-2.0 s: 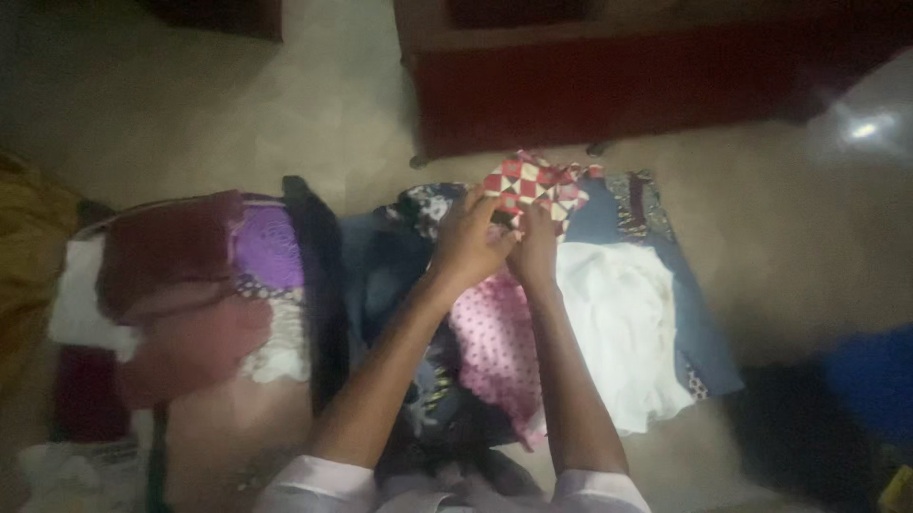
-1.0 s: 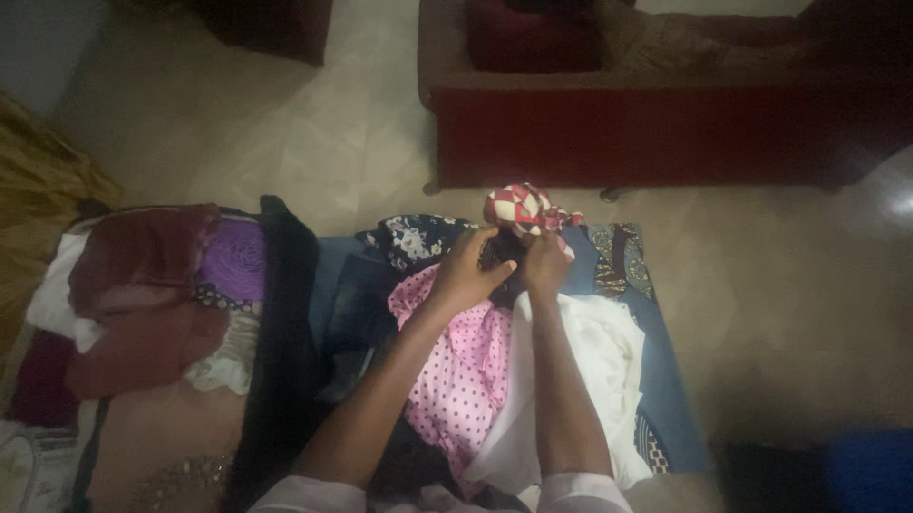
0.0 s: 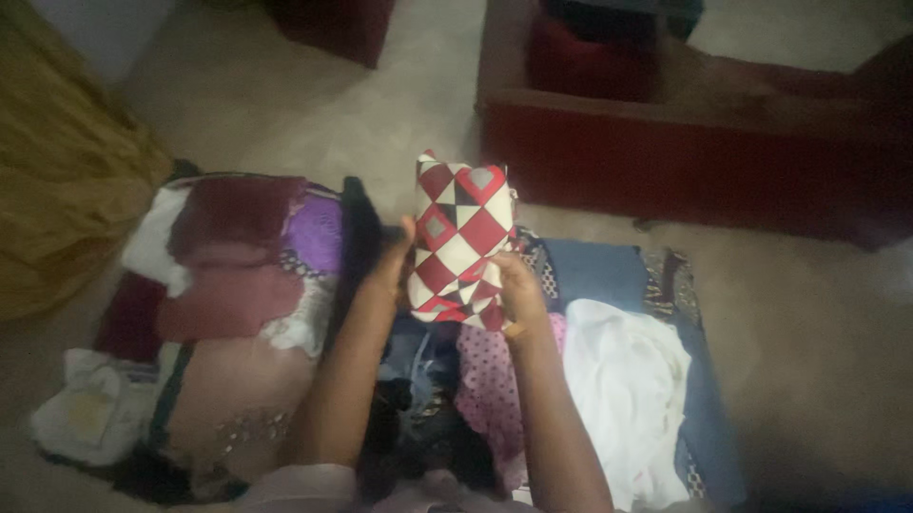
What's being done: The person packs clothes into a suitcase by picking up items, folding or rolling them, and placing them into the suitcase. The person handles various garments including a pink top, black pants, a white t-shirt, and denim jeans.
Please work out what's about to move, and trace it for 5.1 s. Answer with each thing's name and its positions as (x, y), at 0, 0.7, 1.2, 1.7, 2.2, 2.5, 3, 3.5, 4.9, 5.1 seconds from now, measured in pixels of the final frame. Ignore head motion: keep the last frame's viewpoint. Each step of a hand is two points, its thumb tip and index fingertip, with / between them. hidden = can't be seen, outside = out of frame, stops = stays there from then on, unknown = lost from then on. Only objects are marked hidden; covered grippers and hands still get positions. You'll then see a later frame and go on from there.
red and cream geometric-patterned cloth: (462, 242) (229, 233) (295, 287) (269, 303) (287, 319) (267, 322) stops
navy floral garment: (525, 254) (525, 254) (525, 254) (525, 254) (525, 254) (525, 254) (525, 254) (470, 244) (490, 258) (488, 252)
left hand: (404, 226)/(442, 225) (211, 228)/(213, 202) (280, 280)/(302, 271) (273, 304)/(262, 289) (262, 297)/(269, 272) (351, 284)/(345, 264) (462, 281)/(459, 266) (483, 277)/(479, 261) (486, 256)/(493, 247) (479, 245)/(478, 242)
right hand: (496, 255)/(482, 242) (297, 280)/(314, 244) (280, 320)/(304, 299) (243, 330)/(262, 294) (293, 331)/(298, 289) (404, 286)/(411, 264) (510, 254)/(518, 253) (486, 241)/(489, 235) (504, 262)/(506, 258) (504, 263)/(506, 257)

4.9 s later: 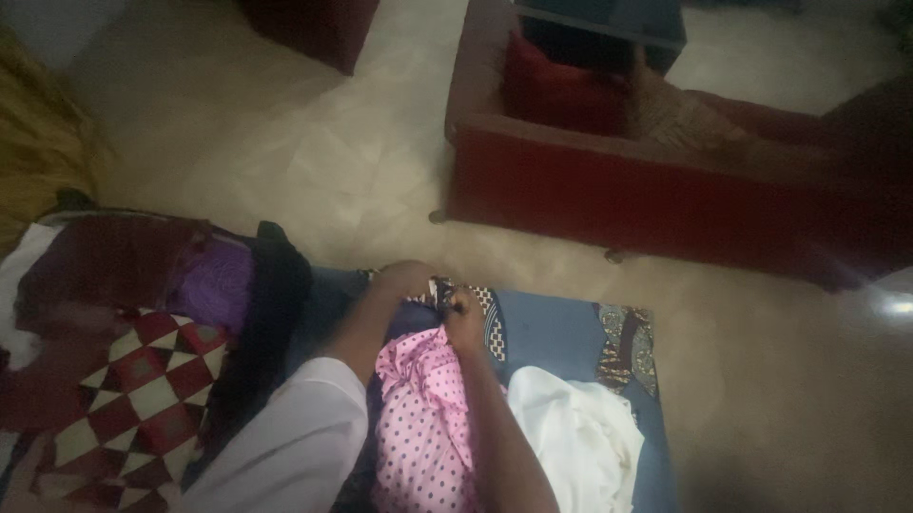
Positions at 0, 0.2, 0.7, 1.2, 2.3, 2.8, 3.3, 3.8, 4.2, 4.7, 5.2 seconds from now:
navy floral garment: (435, 295) (435, 287) (462, 261) (432, 265) (193, 325) (205, 338) (389, 375) (575, 343) (513, 381) (551, 382) (582, 380)
pink polka-dot top: (424, 416) (424, 416) (424, 416) (424, 416) (424, 416) (424, 416) (424, 416) (424, 416) (424, 416) (423, 432) (435, 446)
left hand: (433, 290)/(443, 279) (426, 278)/(427, 273) (475, 251)/(479, 240) (379, 205)/(384, 204) (101, 295)/(150, 289) (208, 321)/(241, 311) (379, 378)/(390, 334) (494, 256)/(512, 244) (503, 286)/(525, 302) (462, 358)/(441, 295) (441, 381)/(434, 349)
right hand: (449, 302)/(451, 298) (450, 302)/(453, 296) (504, 240)/(480, 231) (457, 273)/(453, 258) (304, 374)/(319, 341) (235, 411)/(296, 340) (415, 393)/(419, 380) (665, 439)/(673, 417) (561, 417)/(549, 426) (569, 385)/(594, 375) (478, 403)/(495, 362)

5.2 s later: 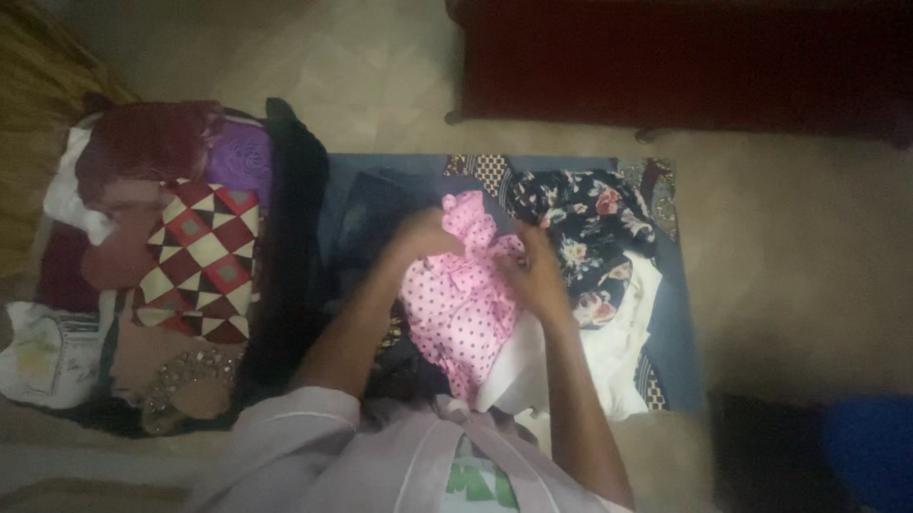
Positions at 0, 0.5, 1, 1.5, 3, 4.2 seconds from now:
pink polka-dot top: (459, 292) (456, 267) (463, 270) (473, 281) (257, 285) (88, 280)
left hand: (461, 253)/(452, 230) (441, 236)/(453, 229) (412, 238)/(420, 238) (426, 268)/(416, 247) (244, 264)/(285, 258) (48, 274)/(89, 262)
right hand: (495, 255)/(508, 222) (458, 354)/(518, 247) (513, 348)/(551, 262) (477, 365)/(486, 302) (283, 315)/(345, 264) (45, 293)/(109, 251)

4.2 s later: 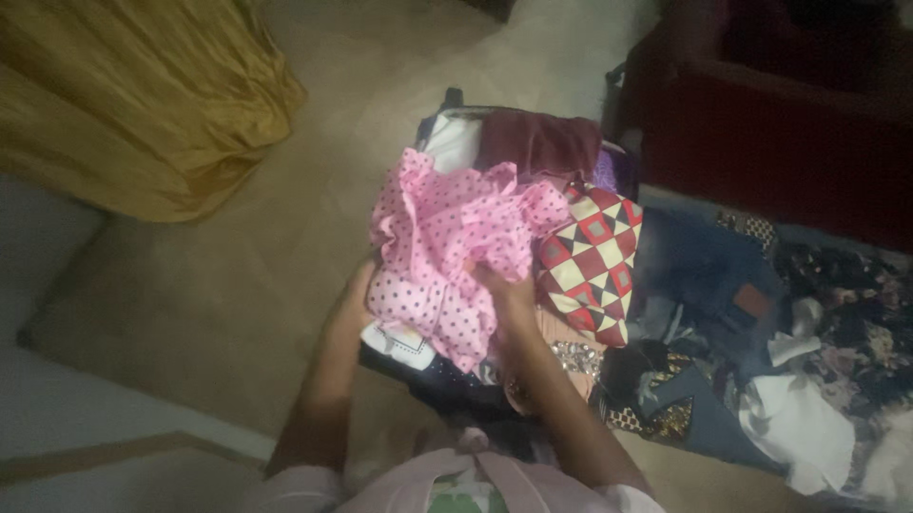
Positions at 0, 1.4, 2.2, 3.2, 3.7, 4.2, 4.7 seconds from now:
pink polka-dot top: (454, 256) (402, 257) stops
folded blue denim jeans: (702, 292) (702, 292) (674, 290) (661, 144) (513, 185) (522, 190) (532, 190)
left hand: (394, 243)/(399, 238) (592, 264)/(599, 229) (685, 310)/(643, 271) (626, 157)/(594, 97) (497, 204)/(490, 170) (508, 197)/(500, 165) (713, 359)/(725, 325)
right hand: (464, 262)/(486, 234) (594, 301)/(597, 276) (719, 295)/(705, 291) (726, 201)/(727, 183) (565, 203)/(573, 188) (652, 285)/(664, 274) (614, 337)/(618, 314)

